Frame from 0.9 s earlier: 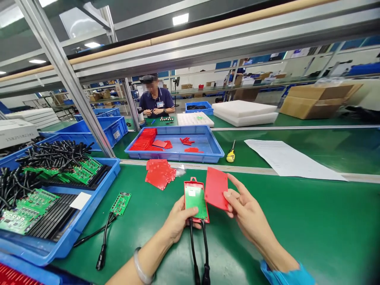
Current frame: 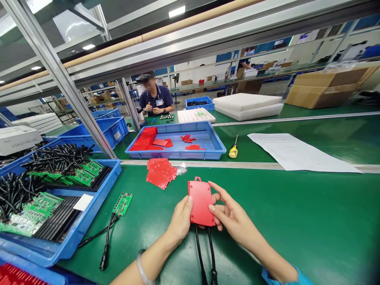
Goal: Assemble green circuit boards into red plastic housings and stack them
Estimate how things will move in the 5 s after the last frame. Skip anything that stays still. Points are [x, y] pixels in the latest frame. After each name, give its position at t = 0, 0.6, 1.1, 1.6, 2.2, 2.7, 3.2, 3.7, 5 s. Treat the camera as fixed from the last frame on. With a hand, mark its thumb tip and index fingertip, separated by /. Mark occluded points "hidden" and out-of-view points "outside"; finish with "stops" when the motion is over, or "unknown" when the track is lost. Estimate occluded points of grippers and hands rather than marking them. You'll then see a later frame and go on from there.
flat red plastic cover: [201, 203] [202, 205] [207, 208] [205, 215] [199, 211] [198, 211] [199, 213] [200, 214] [194, 203]
red plastic housing with loop: [200, 203] [201, 205] [207, 208] [204, 218] [198, 214] [197, 214] [198, 217] [198, 221] [193, 208]
left hand: [191, 196]/[205, 204] [195, 199]/[204, 201] [199, 204]/[207, 204] [206, 222]/[208, 214] [208, 216]/[208, 212] [207, 214]/[209, 211] [206, 216]/[205, 216] [194, 211]/[194, 213] [188, 194]/[191, 189]
right hand: [209, 203]/[209, 183] [210, 199]/[206, 187] [212, 198]/[203, 202] [205, 204]/[205, 220] [210, 210]/[212, 219] [209, 209]/[207, 215] [209, 209]/[208, 215] [201, 217]/[208, 222] [206, 223]/[202, 194]

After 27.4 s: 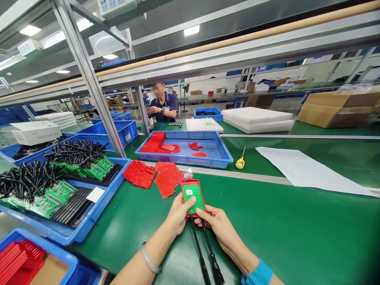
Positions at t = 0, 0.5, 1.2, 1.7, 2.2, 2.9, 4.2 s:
green circuit board with black cables: [193, 199] [199, 195] [183, 180] [179, 178] [179, 179] [201, 199] hidden
red plastic housing with loop: [193, 199] [199, 196] [185, 180] [180, 178] [182, 179] [202, 199] [210, 205]
flat red plastic cover: hidden hidden hidden hidden hidden [214, 196] [211, 205]
left hand: [196, 198]/[197, 196] [200, 202]/[202, 202] [185, 193]/[187, 186] [177, 189]/[178, 183] [175, 190]/[177, 188] [206, 216]/[205, 198] [214, 220]/[210, 198]
right hand: [195, 209]/[191, 209] [200, 206]/[196, 202] [200, 190]/[189, 198] unknown

